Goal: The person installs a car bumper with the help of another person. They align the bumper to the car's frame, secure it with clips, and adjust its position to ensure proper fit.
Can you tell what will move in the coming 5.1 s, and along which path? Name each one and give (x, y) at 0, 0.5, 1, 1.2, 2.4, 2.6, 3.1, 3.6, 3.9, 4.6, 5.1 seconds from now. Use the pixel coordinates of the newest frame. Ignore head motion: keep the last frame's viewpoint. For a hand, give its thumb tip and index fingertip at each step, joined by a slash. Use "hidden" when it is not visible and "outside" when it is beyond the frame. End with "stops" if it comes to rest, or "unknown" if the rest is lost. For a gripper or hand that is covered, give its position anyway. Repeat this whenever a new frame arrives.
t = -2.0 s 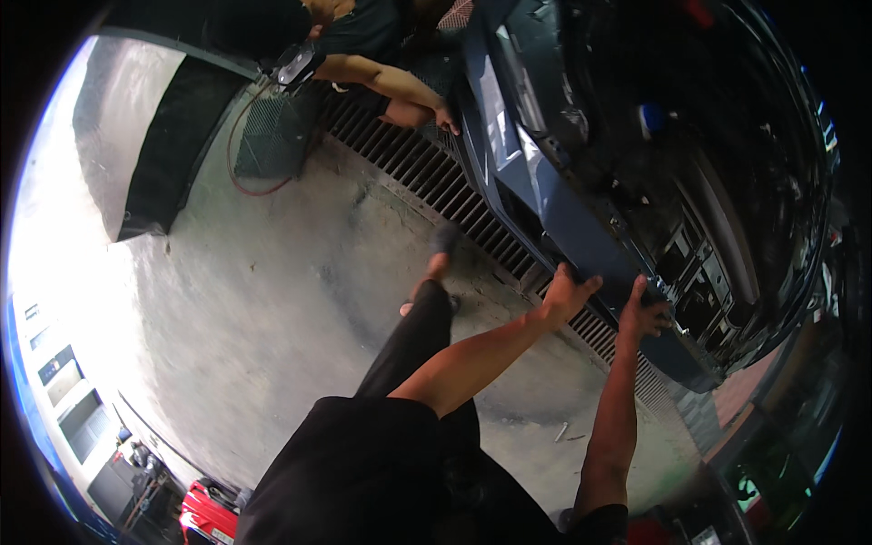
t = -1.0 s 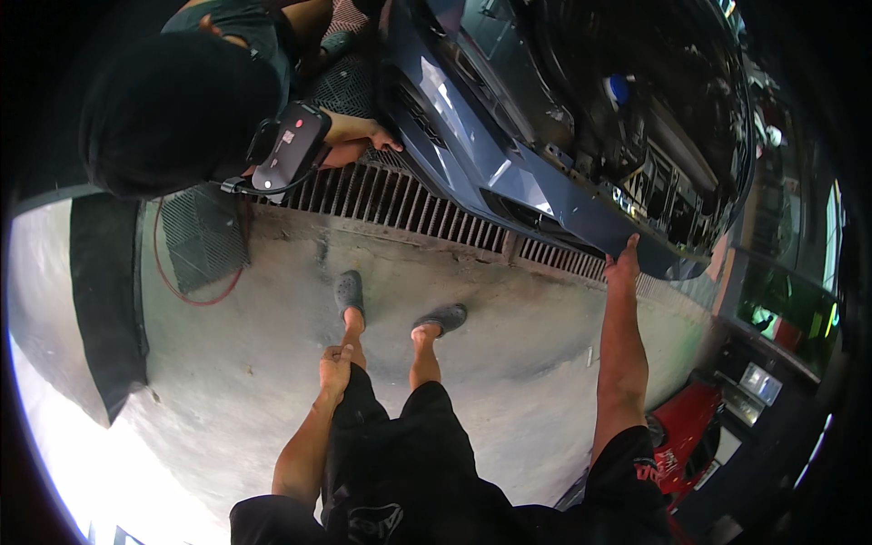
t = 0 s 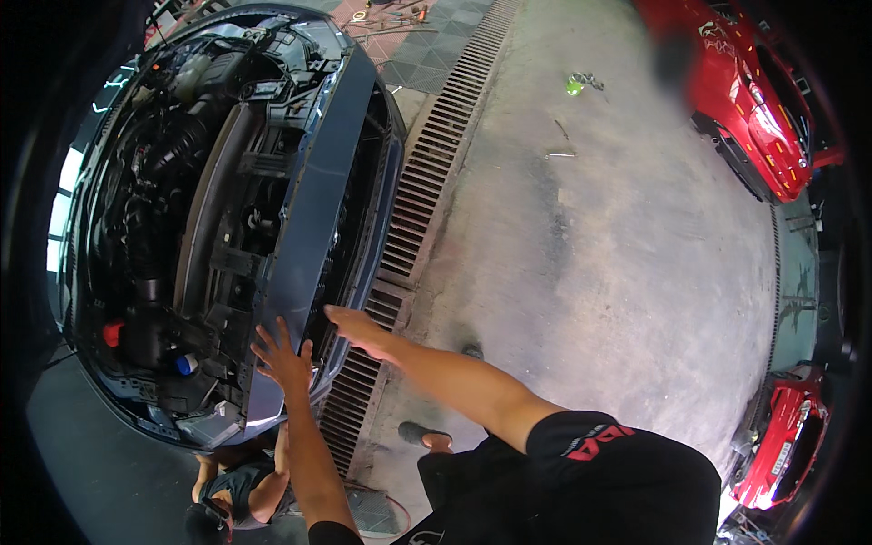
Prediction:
black plastic push clip: hidden hidden hidden hidden hidden hidden (584, 80) (599, 79) (618, 77) (639, 93) (639, 92)
left hand: (308, 343)/(279, 318) (322, 281)/(278, 279) (358, 143)/(326, 114) (356, 119)/(331, 89) (567, 52)/(565, 56) (595, 67)/(594, 71) (587, 81)/(583, 82) (597, 77)/(599, 81) (616, 75)/(618, 78) (641, 92)/(638, 95) (642, 91)/(638, 93)
right hand: (332, 309)/(331, 307) (612, 297)/(612, 306) (636, 287)/(633, 299) (648, 263)/(645, 277) (647, 99)/(646, 106) (635, 93)/(634, 99) (614, 90)/(613, 96) (606, 80)/(603, 85) (618, 74)/(615, 78) (639, 90)/(638, 94) (639, 90)/(638, 93)

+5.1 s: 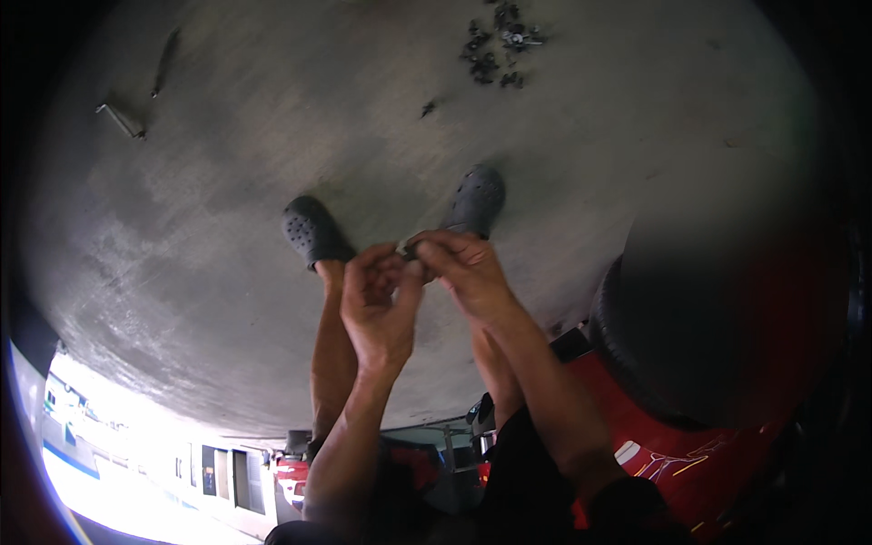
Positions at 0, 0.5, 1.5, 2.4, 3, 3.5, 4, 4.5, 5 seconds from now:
black plastic push clip: (407, 249) (395, 252) (419, 267) (405, 248) (414, 246) (417, 244) (395, 258) outside hidden
black plastic push clip: hidden hidden hidden hidden hidden (521, 26) (515, 130) outside hidden
left hand: (414, 267)/(395, 246) (394, 257)/(384, 260) (421, 279)/(405, 273) (398, 256)/(400, 248) (408, 255)/(412, 245) (409, 255)/(413, 244) (387, 274)/(390, 259) outside unknown
right hand: (424, 246)/(406, 242) (406, 242)/(393, 241) (479, 42)/(485, 42) (490, 76)/(498, 73) (497, 25)/(501, 22) (504, 18)/(506, 20) (529, 121)/(515, 122) outside unknown

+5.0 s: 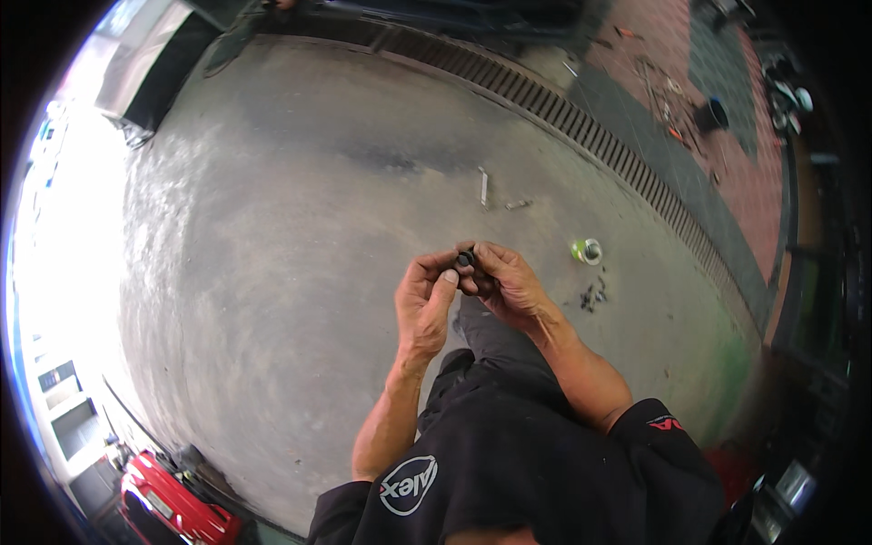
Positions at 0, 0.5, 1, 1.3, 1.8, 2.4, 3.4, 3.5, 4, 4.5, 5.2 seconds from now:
black plastic push clip: (463, 259) (243, 141) (199, 54) (196, 19) outside outside outside outside outside outside hidden
left hand: (452, 273)/(455, 256) (246, 143)/(243, 144) (200, 56)/(200, 58) (196, 22)/(196, 21) (188, 0)/outside outside outside outside outside outside outside
right hand: (480, 246)/(458, 251) (246, 129)/(248, 137) (199, 48)/(200, 53) (195, 14)/(196, 17) outside outside outside outside outside outside outside

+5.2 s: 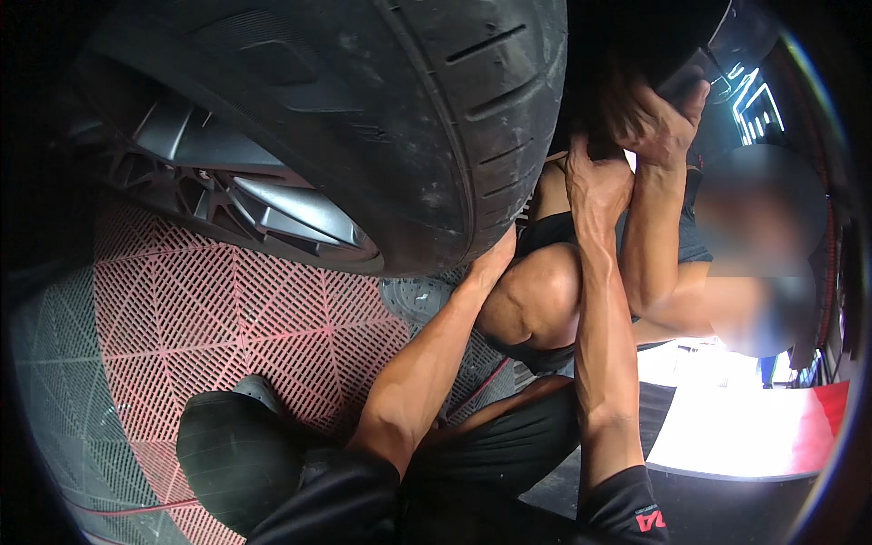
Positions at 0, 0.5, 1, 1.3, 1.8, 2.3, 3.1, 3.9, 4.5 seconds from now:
black plastic push clip: hidden hidden hidden hidden hidden hidden hidden (545, 199) (499, 186)
left hand: (511, 196)/(502, 187) (488, 175)/(481, 171) (509, 159)/(505, 152) (517, 156)/(516, 149) (522, 153)/(521, 150) (517, 152)/(508, 145) (462, 181)/(455, 184) (546, 203)/(546, 200) (503, 191)/(498, 183)
right hand: (574, 128)/(588, 139) (552, 145)/(567, 159) (548, 158)/(558, 165) (551, 160)/(559, 162) (543, 167)/(551, 168) (545, 170)/(548, 172) (582, 201)/(575, 197) (545, 182)/(535, 182) (523, 185)/(519, 188)

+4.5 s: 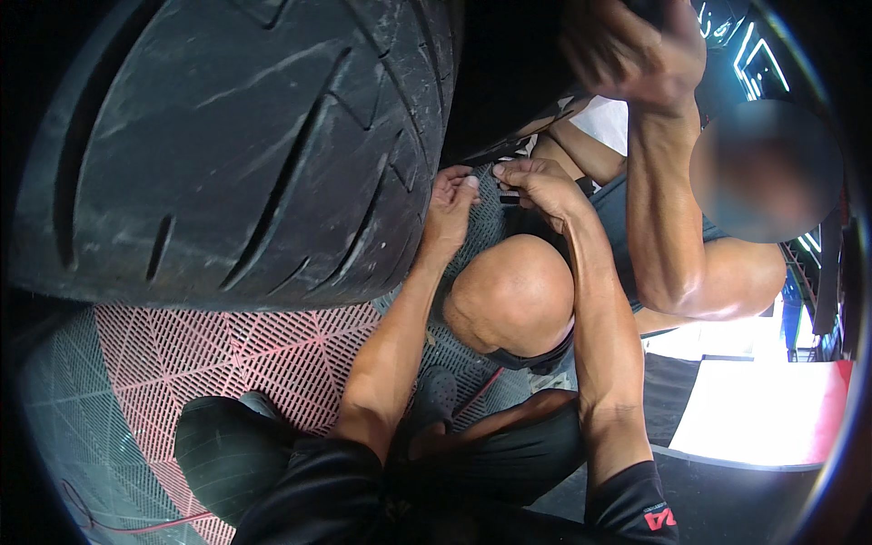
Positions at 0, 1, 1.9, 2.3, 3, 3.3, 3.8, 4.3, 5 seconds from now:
black plastic push clip: (473, 173) (531, 213) (591, 275) (610, 261) (620, 243) (615, 243) (611, 254) (609, 263) (601, 256)
left hand: (477, 178)/(472, 169) (523, 229)/(517, 194) (578, 293)/(588, 251) (608, 289)/(610, 244) (596, 272)/(602, 234) (595, 260)/(603, 225) (593, 276)/(607, 237) (592, 280)/(607, 247) (583, 267)/(596, 243)
right hand: (498, 169)/(495, 172) (546, 210)/(531, 205) (596, 287)/(606, 260) (619, 268)/(617, 248) (638, 242)/(614, 228) (636, 243)/(612, 232) (624, 259)/(615, 245) (622, 268)/(617, 255) (610, 264)/(609, 248)

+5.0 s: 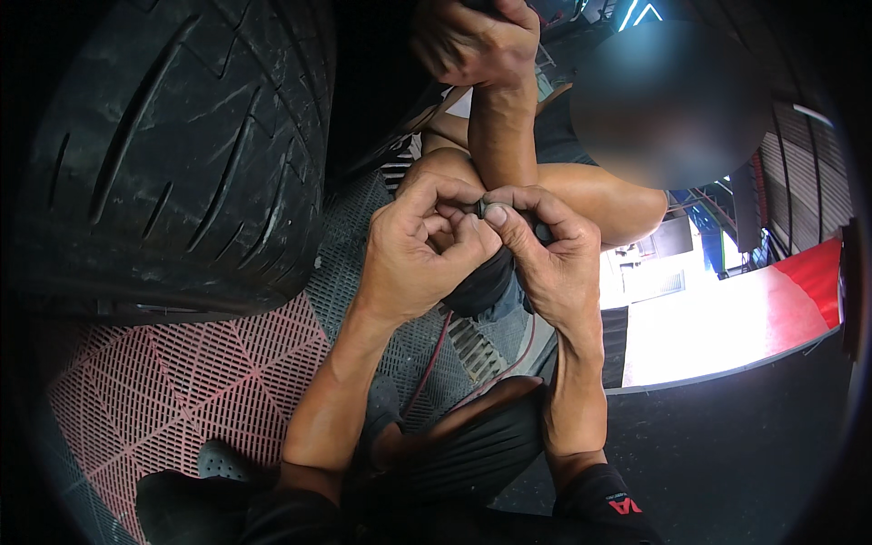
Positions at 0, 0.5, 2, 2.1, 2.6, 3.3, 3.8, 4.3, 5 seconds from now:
black plastic push clip: (481, 210) (477, 217) (483, 190) (484, 189) (496, 201) (483, 211) (473, 218) (493, 220) (476, 222)
left hand: (469, 225)/(474, 200) (476, 225)/(477, 201) (484, 207)/(478, 182) (486, 210)/(480, 185) (494, 222)/(487, 192) (464, 213)/(465, 190) (459, 221)/(472, 198) (477, 233)/(490, 201) (476, 223)/(470, 209)
right hand: (490, 213)/(487, 201) (481, 227)/(478, 197) (495, 192)/(481, 206) (498, 193)/(485, 208) (512, 199)/(490, 205) (477, 211)/(474, 198) (491, 219)/(485, 210) (501, 212)/(494, 217) (479, 220)/(467, 200)

